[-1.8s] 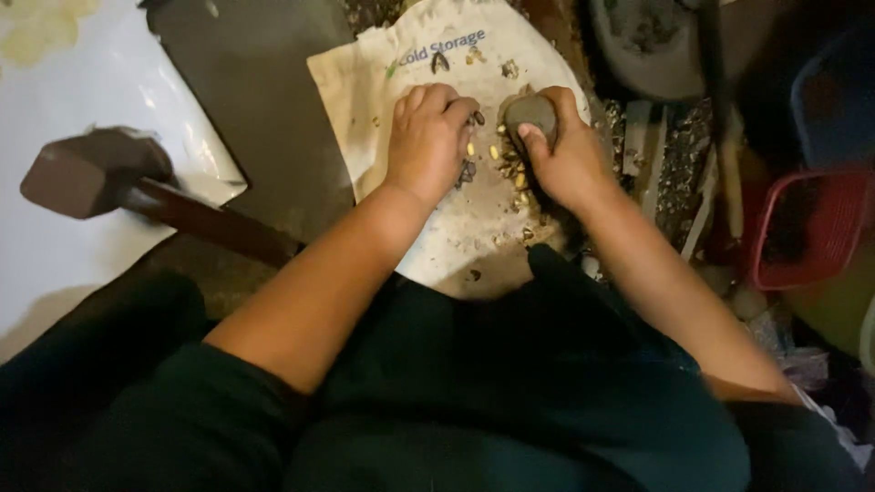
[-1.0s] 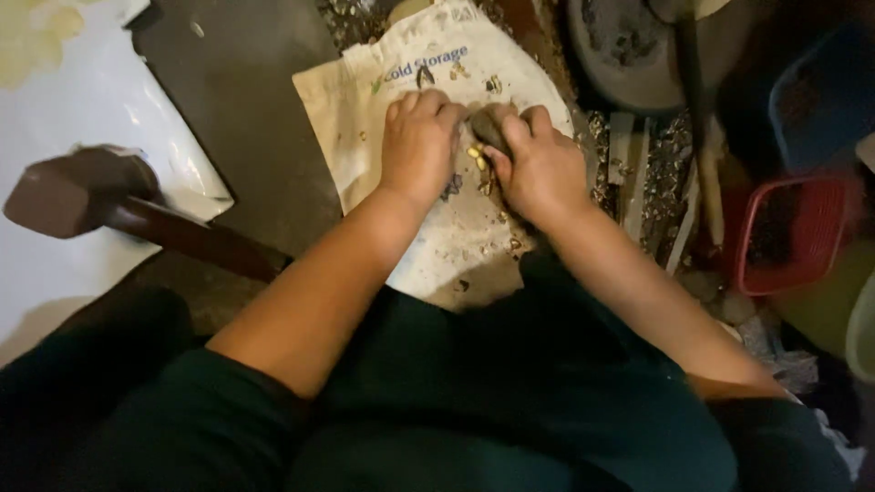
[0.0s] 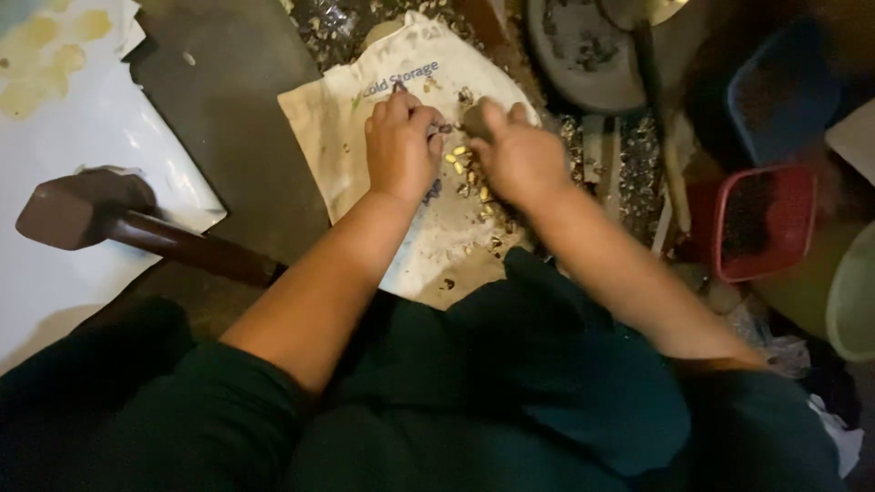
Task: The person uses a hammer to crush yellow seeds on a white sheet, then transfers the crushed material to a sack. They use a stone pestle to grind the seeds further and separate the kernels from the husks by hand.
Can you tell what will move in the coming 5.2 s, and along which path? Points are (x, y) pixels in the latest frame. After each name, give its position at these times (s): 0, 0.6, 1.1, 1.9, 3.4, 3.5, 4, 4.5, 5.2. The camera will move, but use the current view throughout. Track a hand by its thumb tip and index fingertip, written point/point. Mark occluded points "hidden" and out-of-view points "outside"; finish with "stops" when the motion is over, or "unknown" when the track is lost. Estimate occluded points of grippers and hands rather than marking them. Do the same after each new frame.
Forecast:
grey stone pestle: (480, 120) (511, 126) (503, 126) (501, 119) (517, 135) (510, 137) (500, 119) (496, 110) (471, 97)
left hand: (435, 139)/(437, 121) (447, 139)/(454, 115) (462, 143)/(460, 120) (428, 117)/(442, 106) (445, 156)/(446, 151) (455, 135)/(459, 127) (399, 140)/(417, 117) (410, 149)/(426, 141) (404, 114)/(426, 78)
right hand: (466, 143)/(484, 114) (503, 144)/(522, 115) (495, 136)/(513, 113) (493, 128)/(509, 100) (513, 140)/(527, 121) (507, 142)/(529, 122) (496, 131)/(516, 110) (491, 117)/(519, 83) (463, 107)/(481, 66)

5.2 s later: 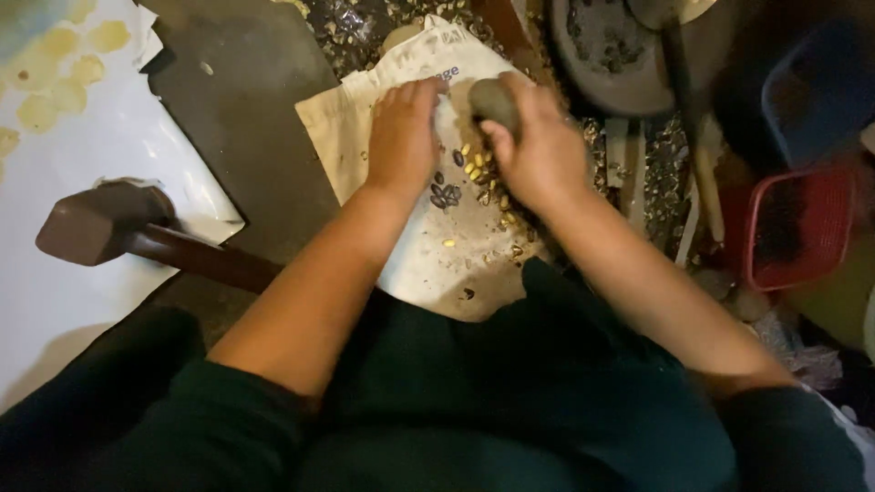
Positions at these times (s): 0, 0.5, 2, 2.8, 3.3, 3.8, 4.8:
grey stone pestle: (492, 102) (482, 103) (470, 116) (542, 190) (558, 195) stops
left hand: (422, 120)/(445, 84) (456, 169)/(462, 137) (434, 175)/(434, 132) (455, 198)/(455, 182) (454, 244)/(461, 237) (477, 184)/(474, 198) (435, 112)/(443, 133)
right hand: (485, 115)/(504, 72) (474, 112)/(490, 73) (461, 125)/(484, 95) (523, 226)/(527, 172) (492, 202)/(496, 197) (501, 177)/(497, 168) (526, 145)/(511, 133)

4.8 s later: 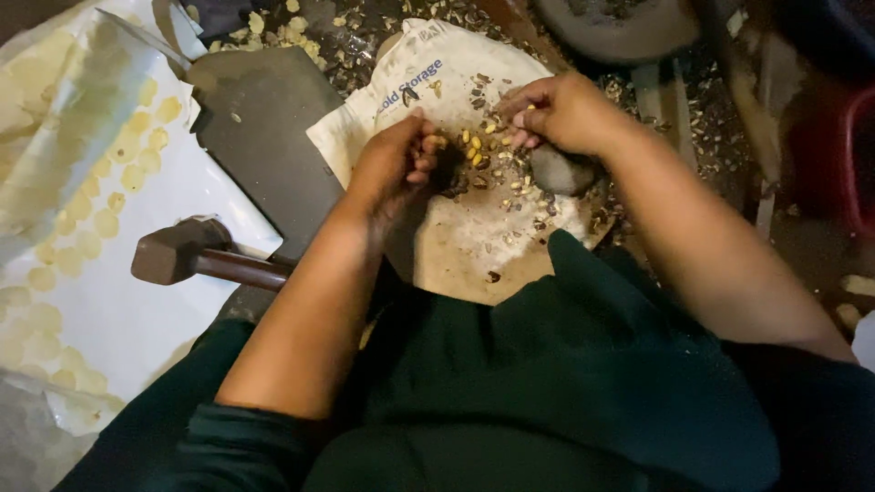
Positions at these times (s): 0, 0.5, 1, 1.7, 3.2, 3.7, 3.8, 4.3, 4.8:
wooden-handled metal hammer: (202, 260) (202, 260) (202, 260) (202, 260) (202, 260) (202, 260) (202, 260) (202, 260) (251, 207)
handful of yellow kernels: (473, 144) (465, 159) (385, 143) (382, 123) (438, 148) (459, 170) (443, 154) hidden hidden
left hand: (418, 110)/(431, 127) (505, 166)/(504, 150) (378, 97)/(378, 127) (368, 102)/(374, 103) (442, 115)/(449, 112) (454, 149)/(466, 142) (437, 126)/(449, 134) (77, 207)/(76, 240) (144, 237)/(127, 227)
right hand: (516, 121)/(499, 112) (478, 137)/(487, 164) (533, 141)/(498, 118) (495, 134)/(486, 123) (483, 208)/(477, 188) (482, 148)/(457, 122) (493, 108)/(486, 89) (237, 290)/(228, 224) (254, 225)/(289, 206)

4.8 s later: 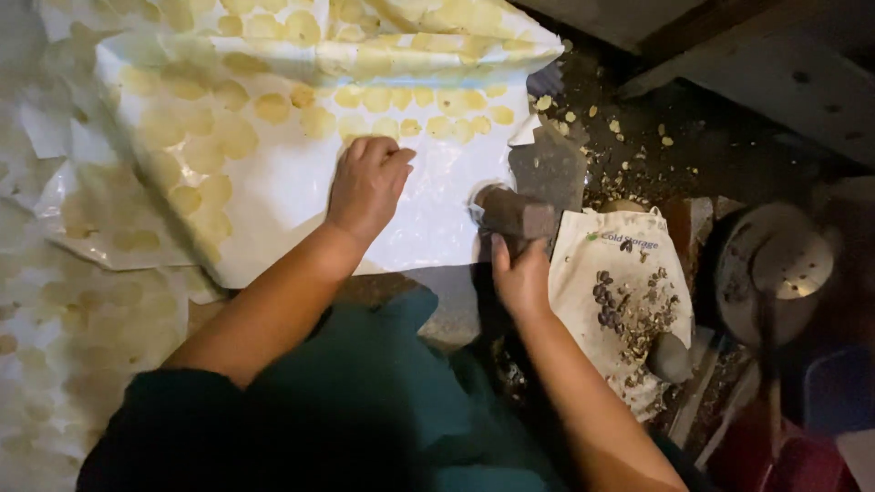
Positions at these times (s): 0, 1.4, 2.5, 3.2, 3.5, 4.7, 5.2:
wooden-handled metal hammer: (515, 230) (510, 142) (474, 163) (509, 121) (445, 139) (408, 167) (414, 178)
left hand: (405, 169)/(411, 156) (415, 157)/(415, 156) (395, 168)/(395, 156) (402, 160)/(384, 151) (372, 172)/(369, 156) (335, 167)/(328, 166) (321, 171)/(320, 156)
right hand: (494, 237)/(521, 244) (489, 158)/(521, 152) (461, 180)/(487, 171) (487, 155)/(534, 149) (426, 159)/(459, 155) (403, 192)/(430, 168) (408, 199)/(436, 175)

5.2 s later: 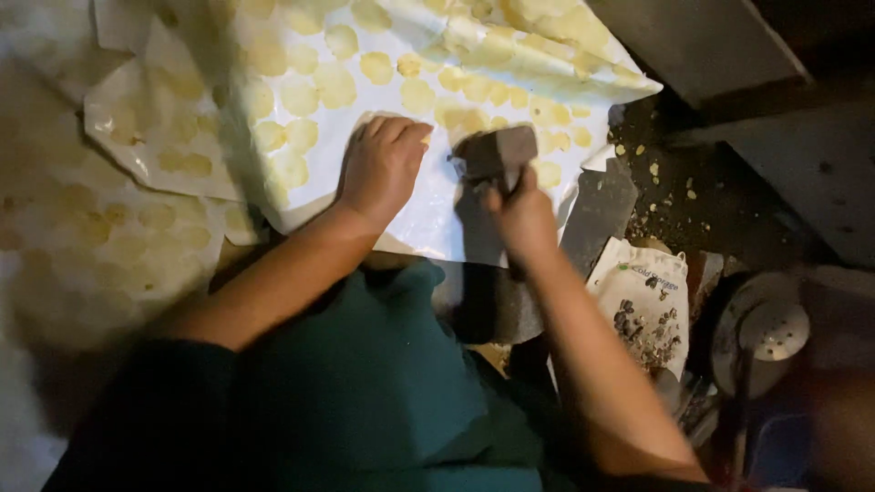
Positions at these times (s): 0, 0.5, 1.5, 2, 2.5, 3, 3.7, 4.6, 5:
wooden-handled metal hammer: (503, 174) (546, 118) (485, 125) (578, 41) (453, 114) (475, 204) (637, 221) (555, 196) (506, 226)
left hand: (424, 145)/(430, 129) (443, 149)/(435, 142) (393, 146)/(386, 126) (419, 133)/(406, 128) (373, 142)/(366, 143) (374, 147)/(370, 142) (500, 194)/(501, 186) (480, 201)/(481, 195) (464, 193)/(458, 188)
right hand: (491, 192)/(520, 175) (529, 142)/(545, 147) (475, 149)/(496, 149) (551, 71)/(589, 105) (444, 137)/(468, 135) (464, 227)/(495, 212) (609, 243)/(616, 243) (536, 207)/(551, 210) (490, 241)/(518, 229)

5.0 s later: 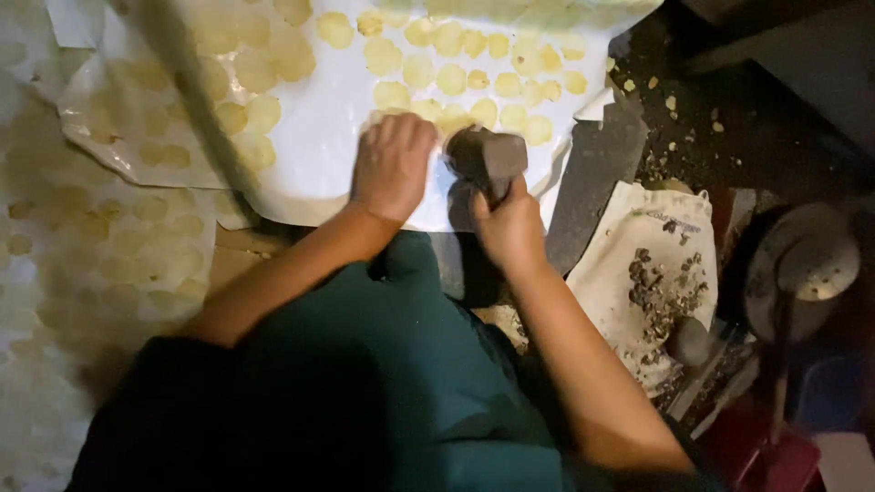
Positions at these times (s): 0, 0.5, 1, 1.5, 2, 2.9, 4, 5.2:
wooden-handled metal hammer: (492, 178) (485, 180) (485, 154) (618, 115) (468, 126) (407, 140) (450, 210) (567, 170)
left hand: (437, 147)/(430, 142) (389, 162)/(388, 153) (409, 167)/(409, 156) (423, 140)/(422, 105) (361, 160)/(370, 149) (327, 118)/(326, 82) (328, 117)/(336, 96) (492, 115)/(524, 60)
right hand: (476, 197)/(506, 180) (473, 196)/(498, 193) (473, 180)/(499, 174) (602, 154)/(618, 155) (455, 156)/(481, 152) (412, 171)/(434, 155) (437, 232)/(466, 223) (706, 321)/(703, 296)

